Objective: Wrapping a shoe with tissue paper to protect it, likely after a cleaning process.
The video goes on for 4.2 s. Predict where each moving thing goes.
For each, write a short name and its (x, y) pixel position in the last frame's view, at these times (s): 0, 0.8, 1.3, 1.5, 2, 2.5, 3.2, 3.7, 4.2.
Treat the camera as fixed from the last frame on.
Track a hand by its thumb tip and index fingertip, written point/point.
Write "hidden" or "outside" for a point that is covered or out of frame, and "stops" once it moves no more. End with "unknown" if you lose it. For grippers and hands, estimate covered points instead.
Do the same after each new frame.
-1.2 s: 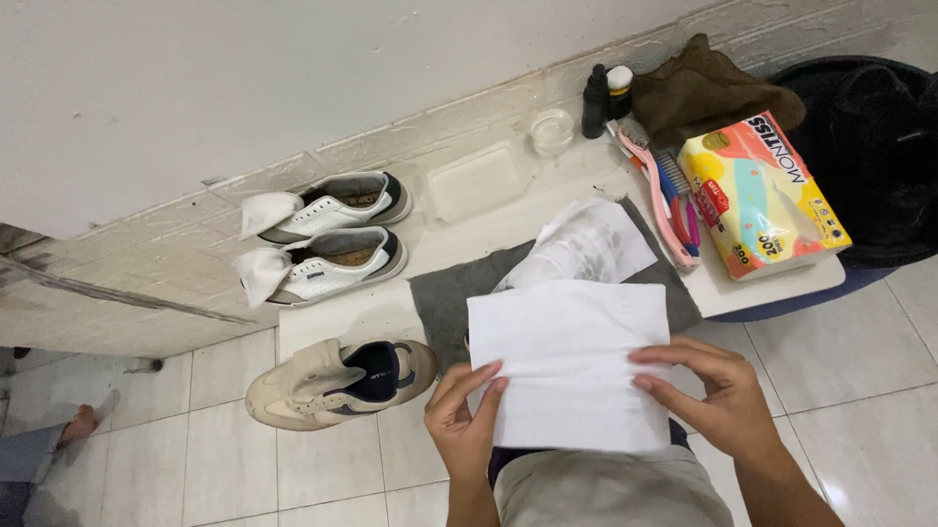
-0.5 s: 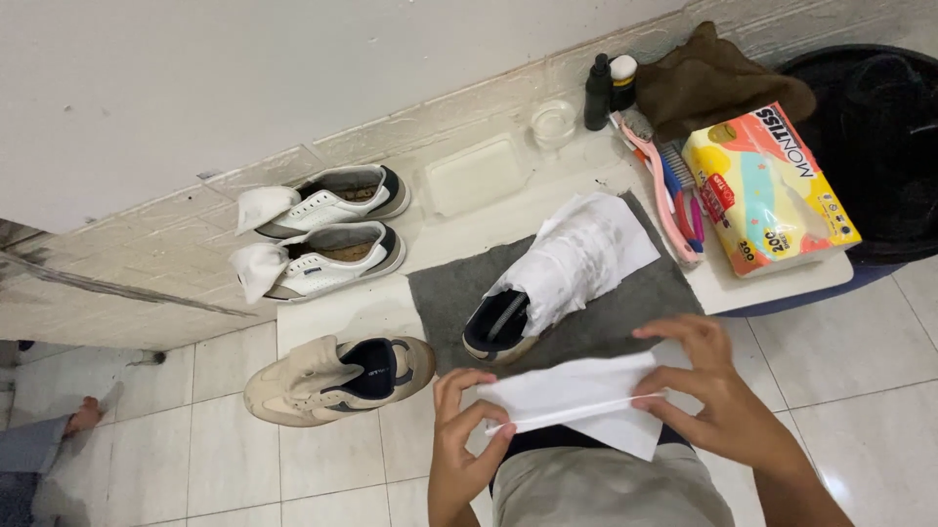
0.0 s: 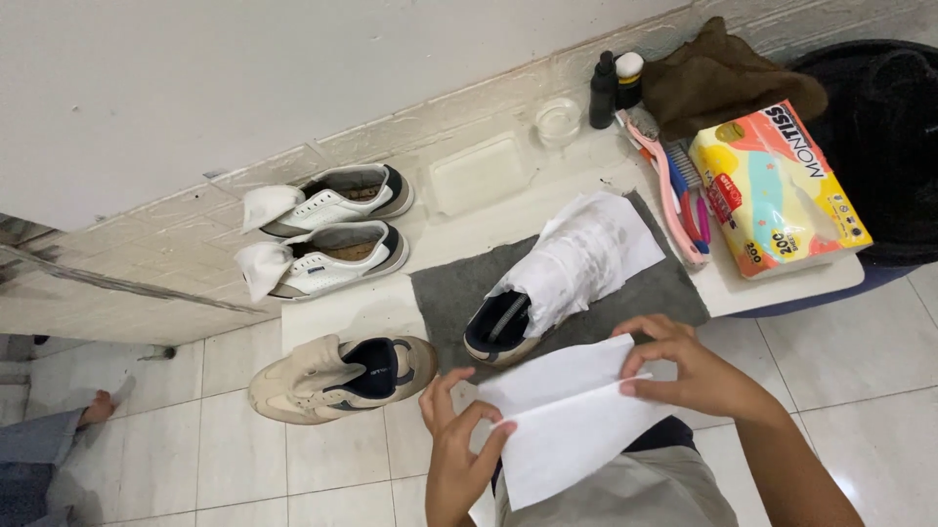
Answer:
white tissue sheet: (566, 410) (550, 355) (547, 340) (546, 340) (539, 340) (542, 332) stops
left hand: (511, 420)/(501, 430) (477, 374)/(472, 370) (500, 364)/(476, 387) (492, 372)/(482, 388) (481, 383)/(482, 382) (505, 368)/(498, 365) (495, 363)/(495, 365) (493, 379)/(503, 368) (548, 369)/(540, 344)
right hand: (622, 391)/(627, 392) (598, 313)/(604, 295) (582, 312)/(589, 304) (582, 304)/(592, 301) (599, 304)/(587, 312) (580, 317)/(583, 302) (582, 293)/(597, 279) (569, 311)/(581, 307) (547, 323)/(590, 307)

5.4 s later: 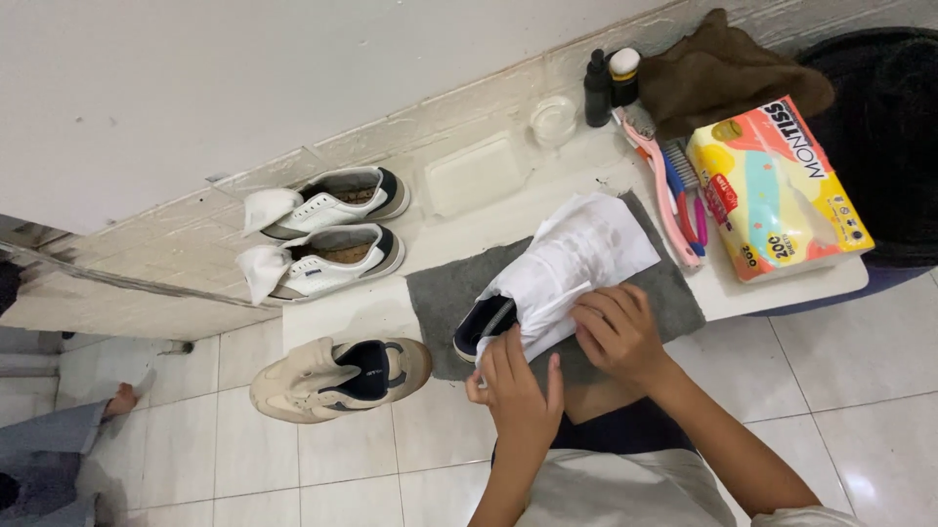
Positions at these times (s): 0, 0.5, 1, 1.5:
right hand: (579, 315)/(574, 314) (552, 366)/(541, 336) (553, 368)/(543, 326) (565, 328)/(552, 293)

